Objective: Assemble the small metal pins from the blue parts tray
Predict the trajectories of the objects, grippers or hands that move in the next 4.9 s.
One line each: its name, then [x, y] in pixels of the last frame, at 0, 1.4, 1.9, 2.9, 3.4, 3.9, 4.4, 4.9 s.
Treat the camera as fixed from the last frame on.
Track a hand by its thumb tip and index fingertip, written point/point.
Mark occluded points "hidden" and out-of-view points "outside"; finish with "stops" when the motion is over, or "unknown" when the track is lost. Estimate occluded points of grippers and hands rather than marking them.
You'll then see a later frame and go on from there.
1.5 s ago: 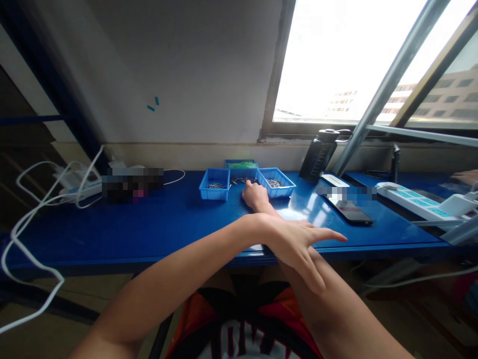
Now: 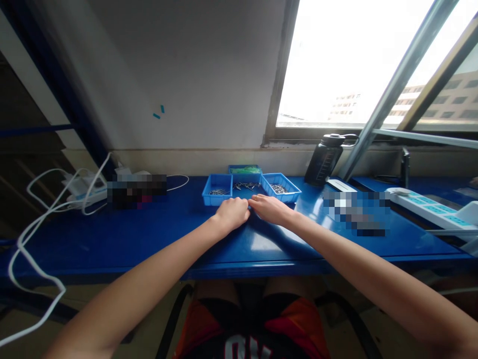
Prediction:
left hand: [248, 210]/[244, 210] [253, 205]/[255, 204] [250, 208]/[250, 206] [250, 204]/[248, 207] [254, 205]/[255, 204] [251, 206]/[249, 206] [253, 207]/[251, 207] [249, 204]/[247, 208]

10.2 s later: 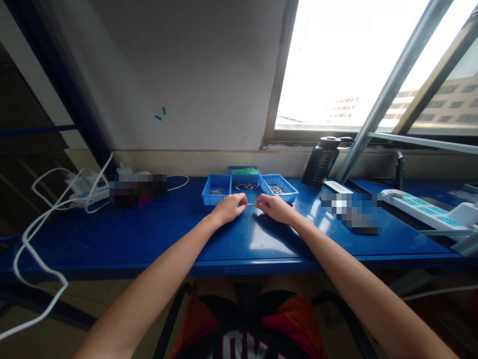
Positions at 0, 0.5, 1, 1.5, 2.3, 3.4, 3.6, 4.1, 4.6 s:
left hand: [246, 205]/[246, 206] [254, 203]/[255, 201] [250, 206]/[247, 205] [252, 209]/[248, 208] [254, 209]/[250, 210] [248, 201]/[245, 206] [248, 200]/[245, 207] [248, 202]/[246, 205] [250, 204]/[248, 204]

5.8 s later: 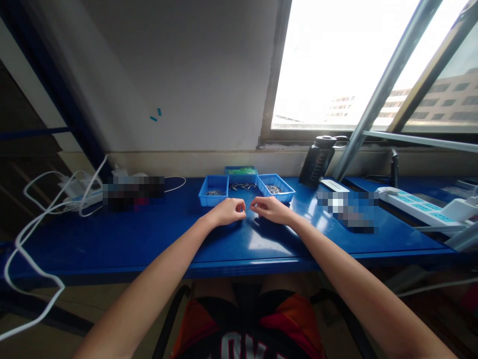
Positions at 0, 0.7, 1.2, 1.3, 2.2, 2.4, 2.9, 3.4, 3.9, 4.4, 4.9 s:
left hand: [246, 214]/[246, 214] [247, 208]/[245, 209] [246, 209]/[244, 210] [246, 207]/[244, 208] [246, 205]/[245, 205] [247, 206]/[246, 206] [251, 205]/[251, 203] [248, 209]/[246, 209] [247, 205]/[245, 207] stops
right hand: [253, 209]/[251, 211] [254, 206]/[255, 210] [255, 205]/[254, 205] [255, 205]/[255, 206] [254, 207]/[255, 209] [254, 206]/[255, 208] [251, 207]/[254, 214] [253, 207]/[252, 208] [254, 205]/[255, 206] [256, 201]/[256, 205] [256, 199]/[258, 208]

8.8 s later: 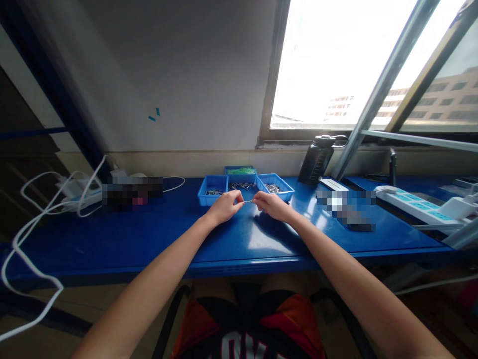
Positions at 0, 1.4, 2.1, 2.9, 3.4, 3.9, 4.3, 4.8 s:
thin metal pin: [249, 201] [254, 187] hidden hidden hidden hidden hidden hidden
right hand: [254, 202]/[254, 205] [257, 193]/[254, 192] [250, 206]/[245, 204] [252, 190]/[249, 192] [248, 187]/[248, 188] [250, 191]/[247, 192] [246, 194]/[246, 195] [247, 196]/[247, 196]

